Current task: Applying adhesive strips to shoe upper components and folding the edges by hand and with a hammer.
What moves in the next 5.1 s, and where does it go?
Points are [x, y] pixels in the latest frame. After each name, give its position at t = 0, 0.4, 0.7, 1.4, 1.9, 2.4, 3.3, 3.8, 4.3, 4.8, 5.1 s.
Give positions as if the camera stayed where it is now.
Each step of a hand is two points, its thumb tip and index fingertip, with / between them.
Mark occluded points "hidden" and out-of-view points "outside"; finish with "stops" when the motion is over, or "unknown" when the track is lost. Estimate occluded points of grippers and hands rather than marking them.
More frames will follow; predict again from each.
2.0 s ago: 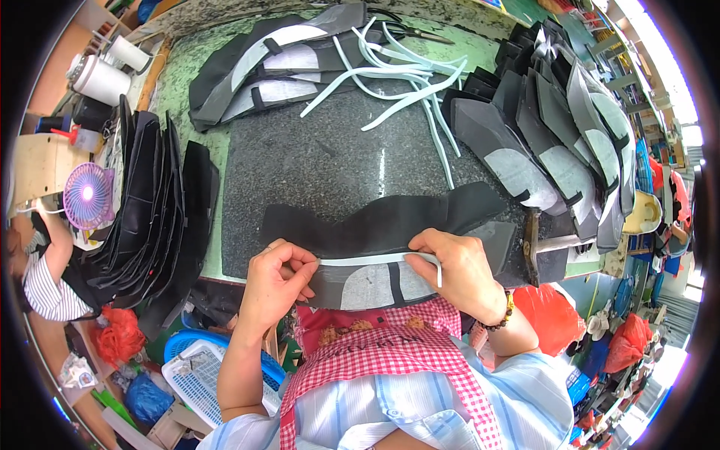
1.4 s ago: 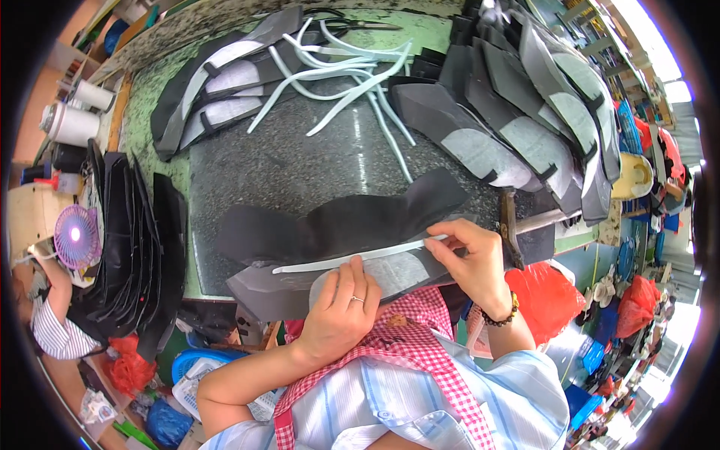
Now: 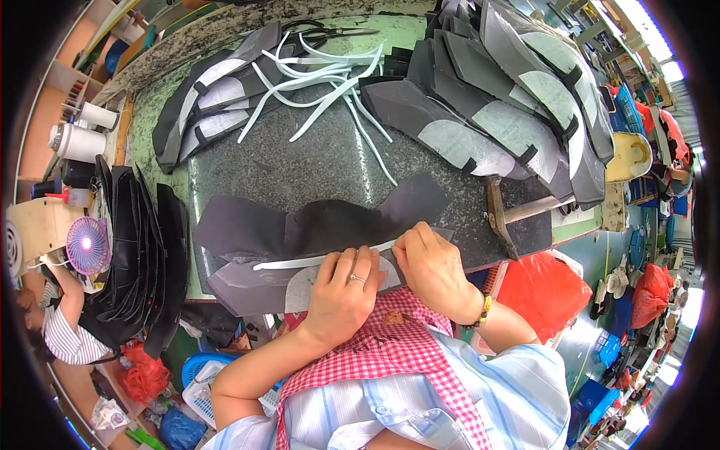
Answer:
black and grey shoe upper: [324, 245] [311, 245] [329, 251] [333, 263] [325, 269] [309, 266] [311, 267] [307, 267] [304, 271] [346, 262] [361, 261]
pale blue adhesive strip: [319, 260] [307, 261] [294, 263] [287, 268] [277, 253] [287, 257] [288, 257] [284, 256] [283, 258] hidden hidden
left hand: [377, 276]/[371, 255] [368, 238]/[380, 178] [378, 268]/[380, 247] [373, 295]/[384, 271] [305, 294]/[311, 267] [273, 284]/[270, 259] [272, 279]/[268, 258] [267, 277]/[266, 256] [269, 277]/[266, 260] [258, 280]/[265, 271] [255, 250]/[258, 247]
right hand: [398, 249]/[404, 246] [423, 266]/[414, 246] [420, 264]/[416, 241] [401, 286]/[380, 236] [325, 281]/[311, 250] [310, 258]/[301, 239] [308, 266]/[298, 244] [304, 265]/[297, 243] [304, 269]/[293, 248] [322, 304]/[295, 275] [314, 309]/[295, 272]

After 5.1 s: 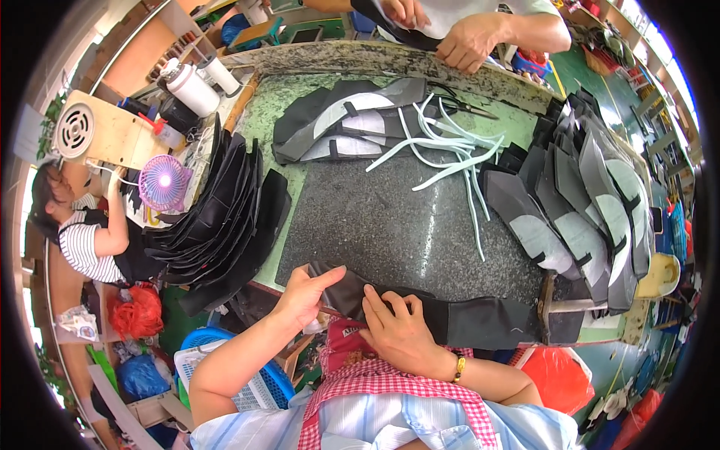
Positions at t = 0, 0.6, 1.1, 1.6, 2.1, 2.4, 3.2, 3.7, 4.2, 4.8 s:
black and grey shoe upper: [428, 309] [428, 315] [412, 309] [413, 307] [413, 307] [414, 308] [205, 208] hidden hidden hidden
black and grey shoe upper: [344, 106] [344, 106] [344, 106] [344, 106] [344, 106] [344, 106] [344, 106] [345, 106] [416, 275] [409, 288]
pale blue adhesive strip: hidden hidden hidden hidden hidden hidden hidden [437, 142] [500, 104] [452, 310]
left hand: [341, 268]/[342, 266] [337, 269]/[328, 266] [339, 272]/[335, 275] [326, 275]/[325, 266] [393, 338]/[407, 317] [396, 338]/[404, 320] [199, 212]/[197, 214] [335, 121]/[340, 101] [399, 320]/[411, 305] [379, 322]/[381, 313]
right hand: [368, 336]/[369, 299] [364, 353]/[366, 308] [372, 355]/[371, 309] [365, 345]/[349, 285] [434, 362]/[422, 324] [476, 349]/[473, 317] [491, 232]/[490, 217] [440, 148]/[440, 143] [490, 94]/[483, 106] [429, 334]/[422, 333]

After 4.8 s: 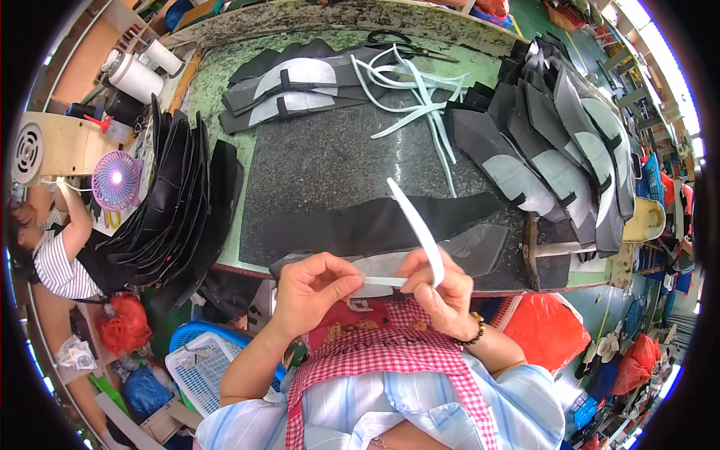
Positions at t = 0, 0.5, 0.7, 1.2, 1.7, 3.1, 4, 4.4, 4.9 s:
black and grey shoe upper: [382, 242] [373, 250] [378, 252] [378, 250] [387, 247] [378, 263] [372, 260] [352, 263] [391, 266]
pale blue adhesive strip: [434, 261] [387, 261] [391, 263] [378, 260] [385, 256] [327, 255] [326, 239] hidden hidden
left hand: [355, 284]/[356, 273] [316, 264]/[313, 262] [317, 262]/[311, 264] [365, 294]/[369, 272] [385, 299]/[398, 272] [414, 285]/[429, 258] [336, 284]/[352, 262] [324, 286]/[321, 247] [298, 229]/[295, 230]
right hand: [412, 291]/[405, 291] [412, 267]/[413, 260] [413, 265]/[414, 257] [406, 260]/[408, 253] [450, 260]/[453, 249] [484, 275]/[458, 251] [373, 282]/[369, 246] [356, 272]/[347, 245] [347, 302]/[340, 263]

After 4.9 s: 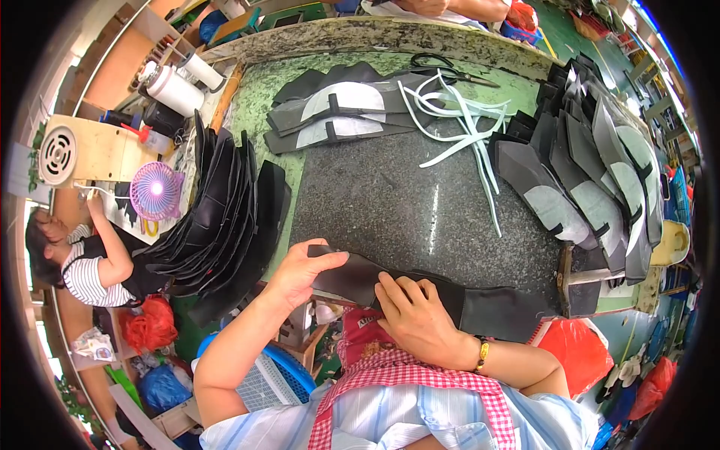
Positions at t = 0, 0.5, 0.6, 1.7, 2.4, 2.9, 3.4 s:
black and grey shoe upper: [433, 290] [430, 292] [429, 288] [419, 289] [422, 292] [422, 304] [190, 195]
left hand: [345, 251]/[341, 251] [341, 248]/[332, 248] [345, 243]/[335, 248] [400, 320]/[413, 302] [401, 319]/[413, 302] [397, 317]/[408, 306] [191, 198]/[188, 198]
right hand: [387, 322]/[383, 285] [390, 326]/[383, 286] [392, 325]/[382, 284] [450, 334]/[440, 300] [486, 338]/[473, 309] [374, 288]/[357, 250] [394, 238]/[382, 211]

